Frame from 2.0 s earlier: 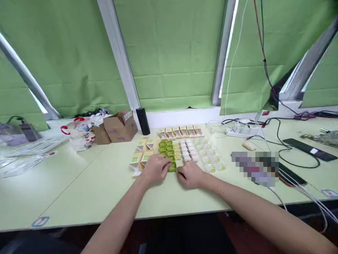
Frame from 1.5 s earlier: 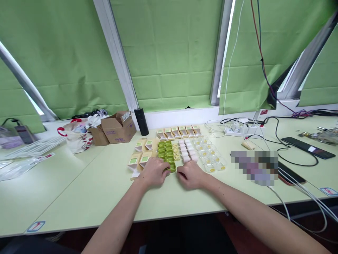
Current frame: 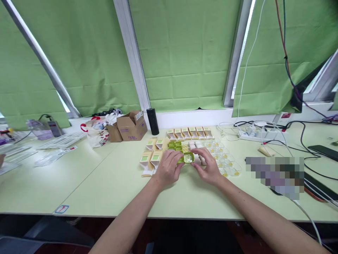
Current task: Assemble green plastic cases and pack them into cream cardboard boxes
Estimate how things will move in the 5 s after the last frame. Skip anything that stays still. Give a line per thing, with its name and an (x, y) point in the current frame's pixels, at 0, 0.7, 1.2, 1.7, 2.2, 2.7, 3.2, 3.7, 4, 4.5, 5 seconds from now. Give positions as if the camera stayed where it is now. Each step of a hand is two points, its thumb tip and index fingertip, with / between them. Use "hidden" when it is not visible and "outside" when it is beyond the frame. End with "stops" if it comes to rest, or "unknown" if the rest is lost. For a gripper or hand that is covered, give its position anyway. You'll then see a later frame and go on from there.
green plastic case: (189, 158) (188, 158) (187, 156) (187, 157) (188, 156) (188, 159) (176, 141) (180, 147) (179, 146) (180, 148) (183, 149)
left hand: (182, 163)/(185, 156) (182, 160)/(186, 153) (183, 160)/(184, 154) (181, 158)/(183, 157) (182, 159)/(183, 152) (183, 161)/(191, 153) (179, 144)/(174, 134) (183, 154)/(177, 143) (183, 153)/(176, 143) (183, 154)/(177, 144) (184, 155)/(179, 145)
right hand: (193, 162)/(191, 152) (192, 162)/(191, 150) (191, 163)/(189, 149) (191, 162)/(188, 151) (191, 161)/(189, 154) (192, 159)/(189, 153) (192, 165)/(187, 165) (193, 166)/(188, 167) (194, 157)/(189, 159) (191, 146)/(191, 144) (194, 143)/(193, 148)

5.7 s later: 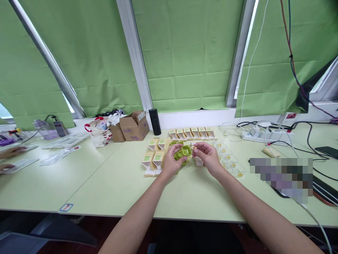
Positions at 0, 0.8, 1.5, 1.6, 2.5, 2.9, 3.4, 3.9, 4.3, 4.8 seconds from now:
small yellow ring clip: (193, 147) (191, 152) (189, 155) (190, 156) (189, 156) (189, 158) (185, 152) hidden hidden hidden
left hand: (187, 157)/(183, 146) (187, 159)/(185, 147) (188, 161)/(188, 150) (188, 161)/(189, 150) (187, 160)/(188, 149) (187, 158)/(186, 147) (183, 152)/(183, 149) (184, 153)/(184, 153) stops
right hand: (193, 149)/(194, 147) (193, 153)/(189, 151) (193, 154)/(189, 156) (193, 154)/(189, 155) (192, 155)/(187, 155) (192, 158)/(187, 147) (192, 154)/(190, 145) (192, 157)/(188, 148) stops

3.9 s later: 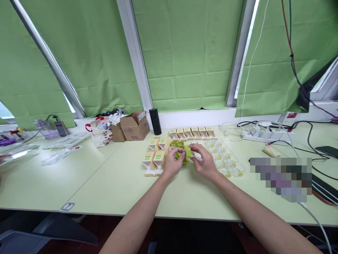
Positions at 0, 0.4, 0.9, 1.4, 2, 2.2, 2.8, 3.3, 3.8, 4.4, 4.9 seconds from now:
left hand: (184, 152)/(184, 153) (183, 153)/(184, 153) (183, 152)/(184, 153) (183, 151)/(183, 153) (183, 150)/(182, 152) (183, 150)/(182, 152) (185, 155)/(184, 145) (186, 157)/(187, 147) (186, 156)/(187, 147) stops
right hand: (192, 157)/(188, 148) (191, 157)/(188, 149) (191, 157)/(188, 148) (191, 156)/(189, 147) (192, 156)/(190, 147) (192, 156)/(190, 147) (193, 155)/(190, 145) (193, 157)/(186, 153) (192, 157)/(185, 153) (192, 156)/(185, 154) (192, 155)/(187, 150)

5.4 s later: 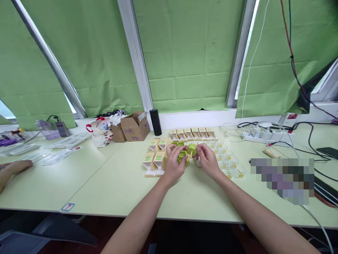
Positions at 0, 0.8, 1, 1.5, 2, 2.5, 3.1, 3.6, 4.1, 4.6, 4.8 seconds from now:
green plastic case: (192, 150) (190, 153) (188, 151) (180, 147) (180, 148) (181, 149) (183, 149) (183, 150) (184, 151) (186, 153) (187, 153)
white plastic insert: hidden hidden (208, 163) (204, 158) (200, 153) (197, 148) (196, 148) (196, 150) (194, 150) stops
left hand: (186, 155)/(188, 146) (188, 158)/(191, 149) (187, 157)/(185, 147) (185, 153)/(178, 143) (185, 154)/(177, 144) (185, 154)/(178, 144) (187, 156)/(180, 144) (186, 156)/(182, 145) (185, 158)/(184, 146) (187, 160)/(187, 148) (188, 160)/(187, 148)
right hand: (197, 147)/(196, 152) (200, 145)/(196, 153) (203, 144)/(200, 147) (200, 163)/(199, 159) (203, 164)/(200, 160) (199, 148)/(198, 148) (197, 152)/(197, 146) (195, 153)/(195, 147) (194, 152)/(193, 148) (192, 153)/(190, 152) (192, 152)/(191, 153)

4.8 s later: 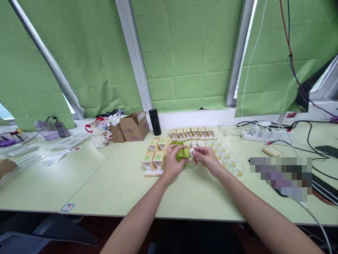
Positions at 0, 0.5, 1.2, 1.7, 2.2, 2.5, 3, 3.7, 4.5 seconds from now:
left hand: (187, 160)/(186, 148) (188, 160)/(187, 149) (187, 152)/(186, 143) (187, 152)/(189, 147) (188, 154)/(189, 144) (188, 154)/(189, 144) (190, 152)/(187, 145) stops
right hand: (191, 152)/(190, 153) (190, 151)/(189, 154) (192, 149)/(191, 151) (189, 158)/(187, 147) (190, 157)/(186, 148) stops

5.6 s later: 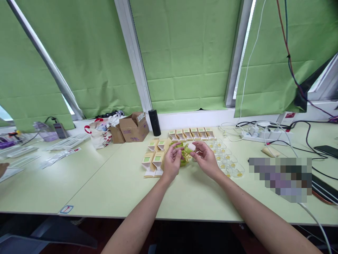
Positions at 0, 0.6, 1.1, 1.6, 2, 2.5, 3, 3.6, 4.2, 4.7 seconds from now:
green plastic case: (189, 150) (189, 152) (188, 150) (184, 148) (184, 148) (183, 147) (180, 146) (179, 145) (181, 147) (183, 149)
small yellow ring clip: (185, 145) (188, 156) (184, 150) (180, 145) (180, 144) (180, 145) (175, 144) (173, 143) (176, 143) (180, 144)
white plastic insert: (192, 147) (192, 150) (192, 149) (188, 151) (188, 151) (187, 150) (183, 148) (181, 148) (184, 150) hidden
clear plastic shell with yellow sticker: (226, 173) (226, 173) (226, 173) (226, 173) (220, 175) (208, 173) (193, 149) (190, 150) (188, 153) (188, 153)
left hand: (182, 149)/(181, 143) (185, 156)/(190, 147) (188, 154)/(186, 146) (183, 148)/(183, 148) (184, 148)/(183, 147) (183, 147)/(182, 148) (178, 145)/(178, 146) (177, 144)/(177, 145) (180, 146)/(179, 146) (183, 149)/(181, 147)
right hand: (190, 152)/(192, 145) (192, 147)/(191, 150) (198, 144)/(195, 150) (229, 165)/(225, 162) (228, 177)/(223, 178) (212, 177)/(206, 166) (196, 142)/(195, 142) (192, 153)/(192, 145) (189, 157)/(192, 144) (189, 157)/(192, 144)

